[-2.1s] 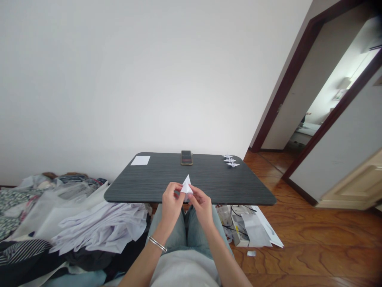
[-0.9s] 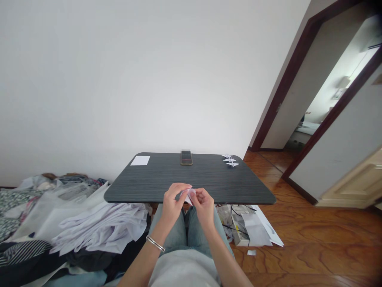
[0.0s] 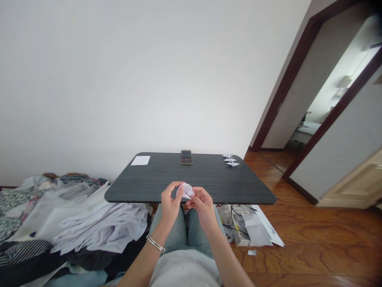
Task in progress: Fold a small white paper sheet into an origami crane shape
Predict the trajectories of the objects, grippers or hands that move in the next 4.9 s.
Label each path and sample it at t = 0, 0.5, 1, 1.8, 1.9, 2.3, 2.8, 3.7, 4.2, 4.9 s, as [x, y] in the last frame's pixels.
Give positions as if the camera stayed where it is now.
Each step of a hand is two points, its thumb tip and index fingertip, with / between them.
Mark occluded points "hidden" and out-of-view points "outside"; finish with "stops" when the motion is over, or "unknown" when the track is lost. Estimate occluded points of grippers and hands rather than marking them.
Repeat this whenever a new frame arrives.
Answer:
left hand: [183, 187]/[185, 186] [183, 188]/[186, 186] [181, 186]/[183, 185] [186, 188]/[186, 182] [186, 188]/[186, 181] [186, 189]/[190, 186] [186, 190]/[191, 185] [181, 186]/[185, 185] [183, 189]/[188, 187] [194, 198]/[193, 190]
right hand: [191, 195]/[192, 191] [194, 192]/[193, 193] [189, 197]/[188, 193] [189, 196]/[189, 193] [189, 196]/[189, 194] [190, 193]/[190, 196] [190, 192]/[191, 199] [190, 194]/[191, 201] [190, 195]/[188, 191] [190, 196]/[190, 192]

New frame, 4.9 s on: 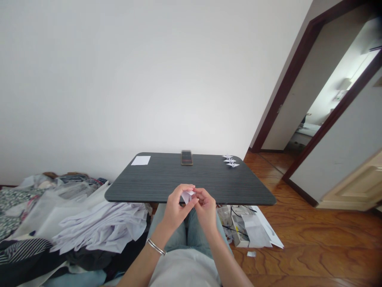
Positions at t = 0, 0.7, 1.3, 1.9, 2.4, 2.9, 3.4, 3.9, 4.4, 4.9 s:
left hand: [195, 199]/[193, 191] [190, 196]/[195, 192] [183, 194]/[189, 193] [185, 189]/[188, 187] [188, 194]/[189, 193] [188, 194]/[189, 197] [183, 193]/[189, 195] [183, 191]/[186, 196] [187, 191]/[189, 196] [192, 205]/[193, 186]
right hand: [191, 196]/[191, 192] [191, 196]/[190, 193] [190, 196]/[189, 190] [190, 197]/[186, 194] [191, 196]/[188, 194] [192, 196]/[189, 194] [192, 196]/[188, 194] [191, 197]/[188, 195] [193, 196]/[190, 189] [196, 195]/[198, 193]

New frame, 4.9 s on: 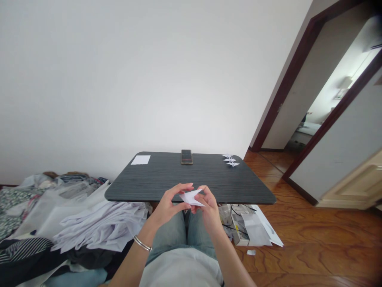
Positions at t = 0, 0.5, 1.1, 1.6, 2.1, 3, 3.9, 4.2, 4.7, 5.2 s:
folded white origami paper: [192, 197] [190, 195] [189, 194] [189, 193] [190, 189] [191, 190] [192, 191] [194, 193] [194, 194] [194, 191]
left hand: [191, 204]/[193, 185] [187, 197]/[190, 189] [184, 198]/[192, 186] [184, 196]/[189, 191] [186, 190]/[188, 189] [189, 193]/[194, 183] stops
right hand: [196, 194]/[198, 192] [203, 193]/[192, 199] [192, 197]/[192, 200] [194, 195]/[192, 202] [193, 194]/[195, 197] [190, 195]/[189, 199] [198, 195]/[197, 191] [202, 192]/[198, 192] [201, 192]/[200, 193] [205, 194]/[203, 196]

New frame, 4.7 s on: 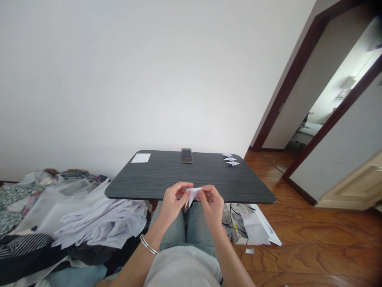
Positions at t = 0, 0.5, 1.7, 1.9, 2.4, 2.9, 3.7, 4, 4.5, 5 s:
folded white origami paper: [193, 193] [193, 190] [198, 188] [199, 189] [199, 189] [196, 193] [196, 197] [195, 199] [195, 200] [194, 205]
left hand: [191, 192]/[193, 187] [188, 192]/[190, 180] [192, 196]/[188, 179] [192, 195]/[190, 180] [193, 195]/[193, 183] [194, 196]/[195, 185] [194, 194]/[196, 193] [195, 193]/[196, 194] [194, 193]/[196, 194] [195, 194]/[195, 200]

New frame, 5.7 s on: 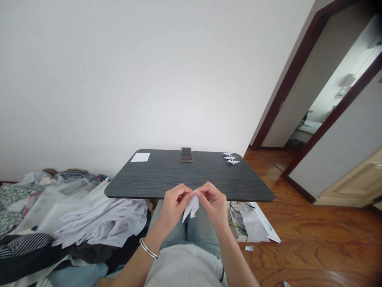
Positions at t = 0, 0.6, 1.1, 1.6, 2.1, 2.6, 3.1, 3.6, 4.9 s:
folded white origami paper: [193, 205] [192, 207] [193, 206] [194, 203] [193, 205] [192, 208] [193, 208] [192, 205] [188, 194]
left hand: [194, 193]/[194, 200] [195, 195]/[194, 202] [197, 195]/[194, 203] [194, 194]/[194, 198] [195, 198]/[193, 204] [196, 201]/[192, 206] [197, 201]/[194, 206] [195, 198]/[193, 204] [185, 189]/[188, 190]
right hand: [197, 192]/[196, 196] [198, 193]/[197, 198] [198, 192]/[196, 197] [202, 189]/[197, 193] [199, 192]/[195, 195] [198, 195]/[194, 198] [199, 190]/[197, 197] [199, 190]/[197, 195] [192, 192]/[190, 189]

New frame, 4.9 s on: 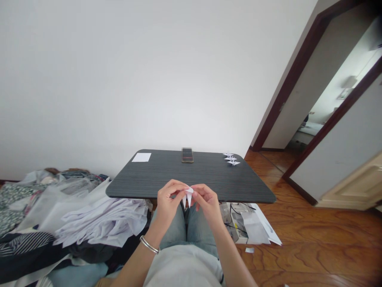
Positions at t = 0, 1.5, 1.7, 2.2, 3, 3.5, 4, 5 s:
folded white origami paper: [189, 195] [192, 193] [192, 193] [192, 194] [193, 200] [193, 203] [192, 200] [191, 199]
left hand: [186, 190]/[189, 191] [188, 192]/[188, 193] [190, 191]/[187, 195] [191, 192]/[189, 182] [198, 202]/[195, 208] [199, 205]/[197, 210] [197, 197]/[194, 206] [196, 197]/[191, 206]
right hand: [193, 193]/[191, 190] [196, 193]/[196, 198] [196, 191]/[197, 196] [196, 189]/[196, 185] [196, 189]/[196, 196] [196, 189]/[199, 196] [199, 189]/[196, 192] [200, 189]/[197, 190]

